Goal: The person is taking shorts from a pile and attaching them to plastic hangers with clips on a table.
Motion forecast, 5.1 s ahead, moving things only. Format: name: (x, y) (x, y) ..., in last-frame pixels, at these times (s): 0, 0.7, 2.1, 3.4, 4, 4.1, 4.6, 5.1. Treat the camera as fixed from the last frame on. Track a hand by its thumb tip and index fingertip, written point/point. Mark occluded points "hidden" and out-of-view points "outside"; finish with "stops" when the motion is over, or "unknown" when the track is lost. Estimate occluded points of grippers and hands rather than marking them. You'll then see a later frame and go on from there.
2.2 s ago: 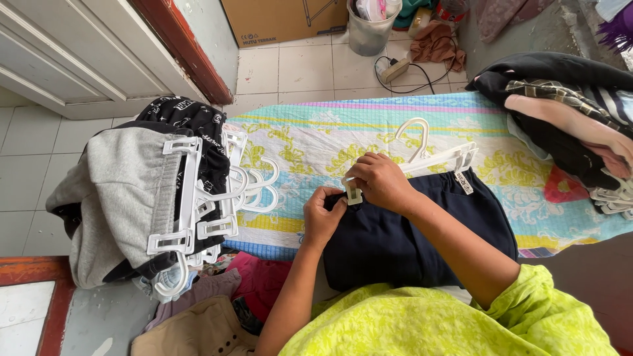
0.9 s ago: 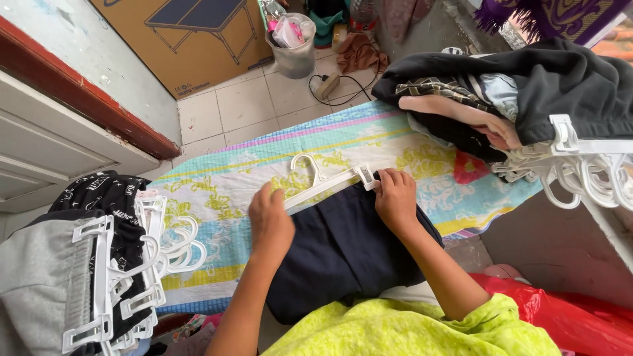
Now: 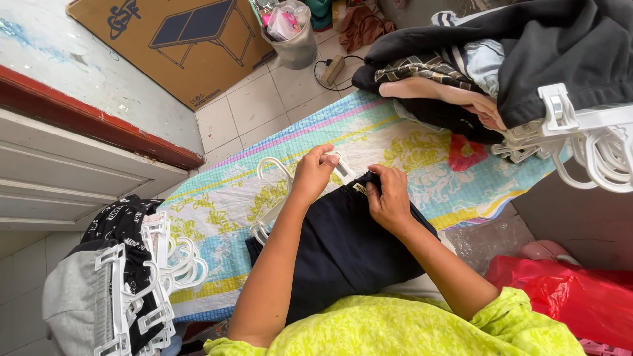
navy blue shorts: (341, 247) (341, 250) (338, 263) (337, 247) (322, 244) (324, 237) (337, 241) (337, 236)
white plastic clip hanger: (295, 198) (293, 202) (288, 223) (314, 195) (299, 186) (301, 181) (312, 187) (311, 187)
left hand: (337, 158)/(333, 151) (336, 160)/(339, 160) (339, 187)/(335, 192) (264, 242)/(256, 244) (240, 244)/(238, 247) (242, 240)/(241, 243) (265, 230)/(266, 225) (263, 232)/(264, 232)
right hand: (367, 184)/(370, 170) (367, 183)/(371, 181) (372, 200)/(370, 201) (374, 176)/(385, 166) (385, 165)/(394, 144) (389, 154)/(397, 135) (355, 173)/(350, 159) (257, 213)/(264, 214)

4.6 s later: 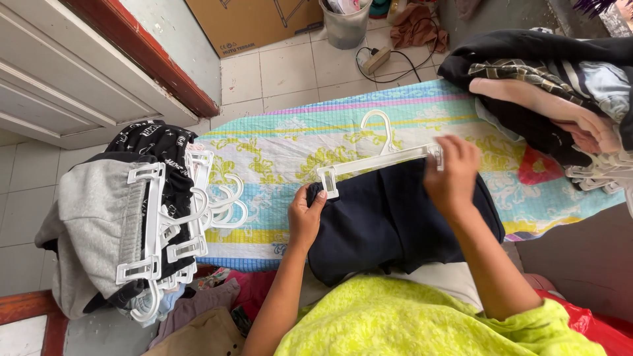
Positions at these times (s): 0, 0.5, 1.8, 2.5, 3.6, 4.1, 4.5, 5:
navy blue shorts: (396, 220) (401, 213) (383, 214) (390, 231) (544, 179) outside outside hidden
white plastic clip hanger: (384, 159) (387, 158) (375, 165) (414, 198) outside outside outside hidden
left hand: (321, 190)/(319, 186) (321, 191)/(321, 191) (316, 192)/(314, 196) (319, 206)/(312, 208) (333, 208)/(334, 207) (335, 209)/(336, 206) (337, 210)/(339, 208) (331, 229)/(335, 224)
right hand: (430, 157)/(436, 140) (317, 170)/(323, 173) (395, 160)/(402, 146) (452, 207)/(461, 203) outside outside outside (422, 179)/(421, 186)

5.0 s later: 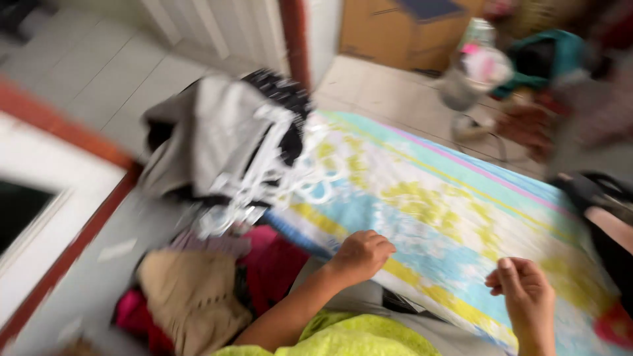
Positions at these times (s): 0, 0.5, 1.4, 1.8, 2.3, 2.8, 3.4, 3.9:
beige shorts: (193, 297) (181, 303) (179, 304) (180, 305) (179, 306) (178, 349) (320, 263) (514, 313)
left hand: (387, 252)/(393, 250) (238, 297)/(218, 284) (227, 283)/(199, 278) (223, 289)/(190, 285) (163, 283)/(168, 290) (171, 321)/(156, 323) (322, 267)/(314, 245) (436, 285)/(407, 260)
right hand: (504, 262)/(497, 267) (390, 222)/(393, 224) (389, 223)/(393, 225) (387, 223)/(391, 224) (388, 223)/(392, 224) (375, 243)/(378, 234) (352, 317)/(359, 267) (581, 272)/(583, 289)

